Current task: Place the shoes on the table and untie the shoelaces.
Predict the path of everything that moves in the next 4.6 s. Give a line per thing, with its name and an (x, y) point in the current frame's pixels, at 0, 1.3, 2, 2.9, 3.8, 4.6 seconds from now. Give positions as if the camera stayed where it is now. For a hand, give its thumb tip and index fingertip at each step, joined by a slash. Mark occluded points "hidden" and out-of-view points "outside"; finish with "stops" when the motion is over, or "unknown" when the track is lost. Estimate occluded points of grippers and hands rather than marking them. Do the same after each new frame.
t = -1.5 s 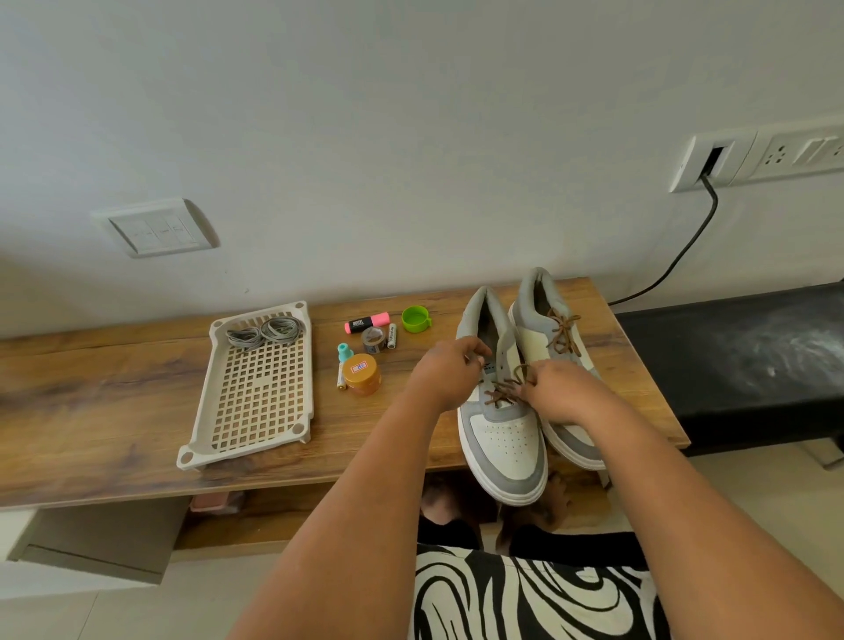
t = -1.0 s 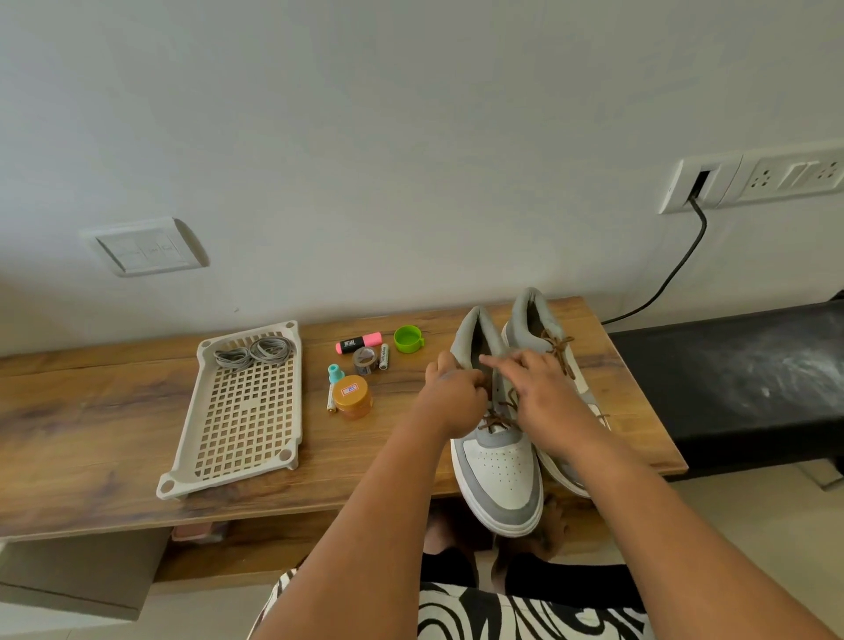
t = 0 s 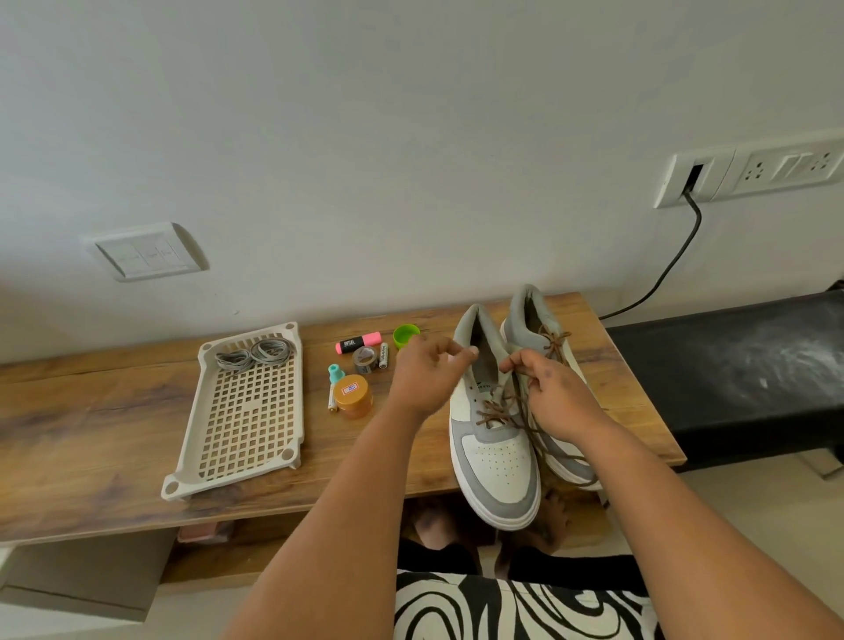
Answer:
left hand: (474, 346)/(469, 360) (499, 383)/(494, 386) (493, 399)/(479, 399) (486, 410)/(473, 411) (481, 413)/(478, 418) (493, 409)/(488, 408)
right hand: (537, 385)/(503, 365) (540, 385)/(506, 367) (534, 383)/(503, 367) (501, 393)/(488, 382) (519, 385)/(499, 369) (522, 395)/(487, 361)

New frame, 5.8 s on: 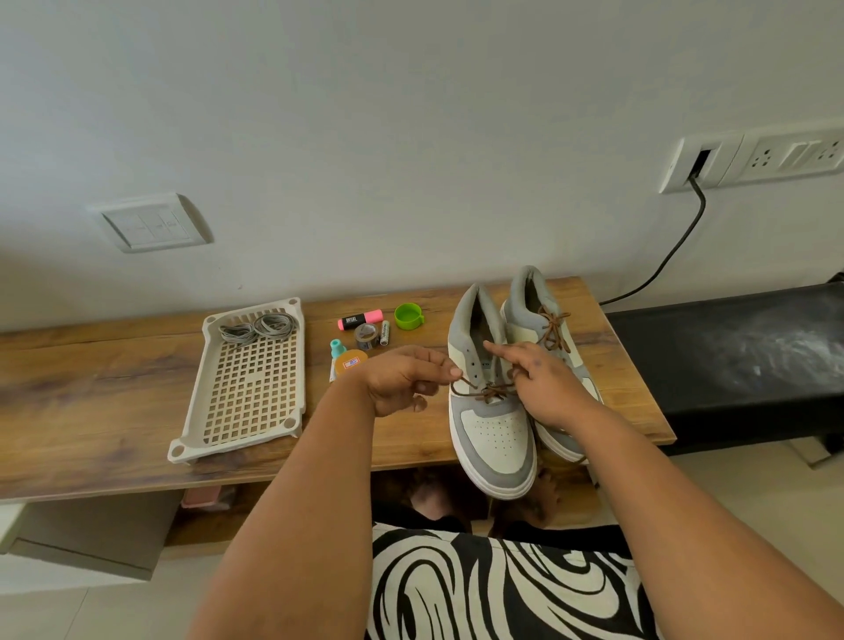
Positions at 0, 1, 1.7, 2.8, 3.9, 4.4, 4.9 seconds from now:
brown shoelace: (483, 391) (471, 397) (466, 396) (482, 410) (488, 404) (491, 407) (495, 406)
left hand: (461, 381)/(457, 381) (433, 399)/(425, 395) (414, 419)/(400, 403) (488, 386)/(478, 405) (450, 385)/(478, 358) stops
right hand: (518, 369)/(485, 340) (518, 367)/(486, 341) (522, 370)/(487, 340) (486, 396)/(485, 382) (505, 379)/(517, 394) (531, 411)/(533, 412) (548, 411)/(544, 404)

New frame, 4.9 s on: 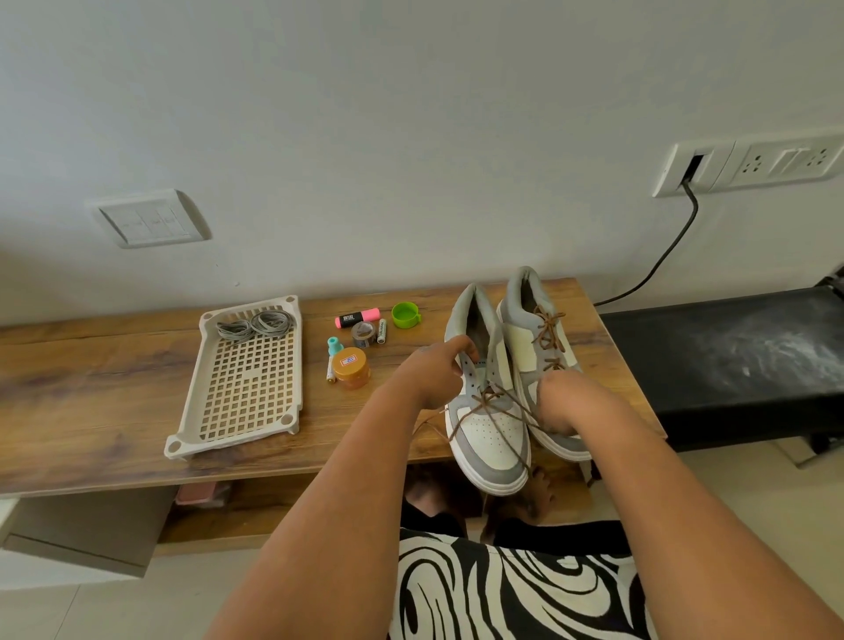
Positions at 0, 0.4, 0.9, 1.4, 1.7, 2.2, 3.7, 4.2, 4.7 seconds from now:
brown shoelace: (491, 404) (485, 404) (485, 403) (487, 402) (493, 399) (489, 402) (513, 413) (498, 418) (488, 424)
left hand: (446, 377)/(478, 356) (447, 376)/(477, 356) (452, 370)/(477, 355) (451, 371)/(477, 355) (452, 370)/(478, 355) (451, 367)/(477, 355) (498, 399)/(480, 347) (494, 398)/(484, 364) (476, 408)/(481, 366)
right hand: (542, 409)/(538, 402) (497, 379)/(502, 382) (490, 378)/(502, 384) (493, 377)/(502, 377) (551, 404)/(548, 391) (526, 395)/(521, 391) (552, 400)/(567, 395) (495, 389)/(499, 388) (489, 382)/(478, 380)

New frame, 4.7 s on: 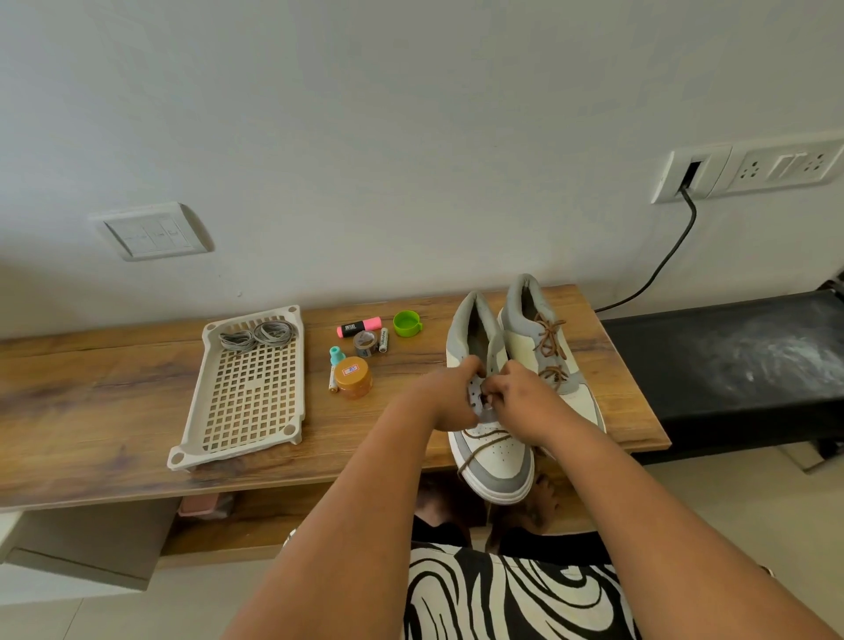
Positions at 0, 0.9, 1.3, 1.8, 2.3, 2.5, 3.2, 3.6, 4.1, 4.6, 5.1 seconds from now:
brown shoelace: (491, 433) (486, 430) (485, 430) (481, 429) (496, 415) (491, 424) (480, 436) (470, 422) (476, 428) (479, 427) (496, 402)
left hand: (478, 417)/(482, 374) (416, 383)/(426, 355) (476, 373)/(456, 391) (465, 376)/(459, 384) (473, 374)/(459, 390) (486, 413)/(460, 405) (468, 429)/(455, 413) (425, 397)/(432, 382) (483, 365)/(455, 391) (468, 372)/(458, 393) (470, 371)/(458, 395)
right hand: (490, 390)/(480, 388) (489, 397)/(494, 394) (479, 399)/(493, 396) (477, 394)/(476, 388) (510, 346)/(505, 363) (491, 363)/(487, 360) (485, 401)/(490, 400) (502, 375)/(504, 381) (480, 391)/(483, 389) (479, 390)/(475, 383) (524, 348)/(522, 361)

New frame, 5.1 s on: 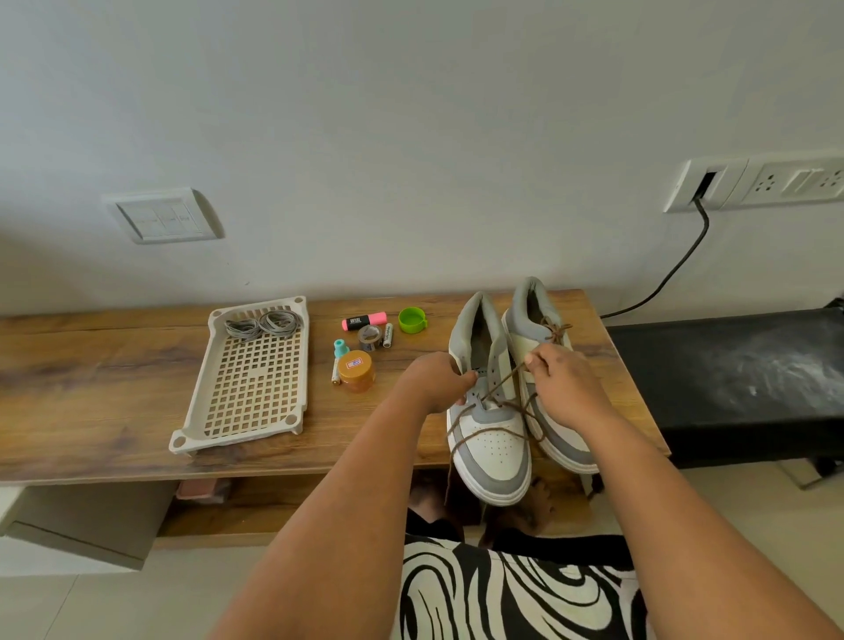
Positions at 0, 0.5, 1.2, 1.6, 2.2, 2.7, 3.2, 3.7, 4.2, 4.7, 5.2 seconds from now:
brown shoelace: (498, 404) (481, 423) (482, 425) (498, 421) (486, 427) (511, 410) (492, 428) (493, 426) (480, 415) (482, 423) (483, 415)
left hand: (474, 371)/(461, 395) (476, 371)/(461, 393) (475, 371)/(460, 393) (475, 371)/(460, 386) (475, 373)/(459, 385) (477, 374)/(460, 383) (511, 399)/(485, 405) (496, 404)/(487, 404) (446, 397)/(435, 389) (498, 405)/(485, 397) (496, 389)/(489, 390)
right hand: (530, 351)/(526, 364) (481, 398)/(479, 393) (475, 411)/(481, 397) (514, 400)/(513, 398) (479, 414)/(486, 404) (534, 346)/(542, 361) (517, 391)/(485, 377) (508, 375)/(489, 365) (491, 380)/(514, 388) (490, 396)/(508, 380) (498, 390)/(497, 358)

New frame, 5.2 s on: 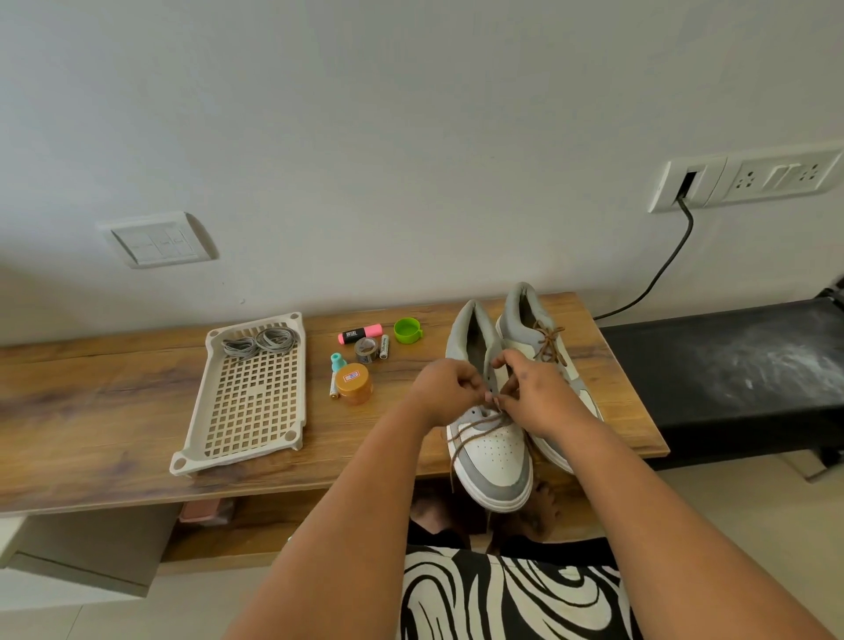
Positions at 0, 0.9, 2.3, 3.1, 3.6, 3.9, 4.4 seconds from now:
brown shoelace: (480, 421) (493, 420) (452, 429) (487, 420) (516, 340) (455, 380) (494, 319)
left hand: (491, 395)/(485, 396) (507, 413)/(497, 398) (448, 378)/(453, 389) (501, 365)/(508, 351) (485, 323)/(500, 332) (326, 263)/(330, 287) (469, 294)/(468, 325)
right hand: (493, 396)/(492, 364) (487, 376)/(489, 373) (467, 416)/(472, 396) (498, 336)/(516, 363) (504, 336)/(509, 361) (550, 399)/(544, 410) (509, 371)/(497, 329)

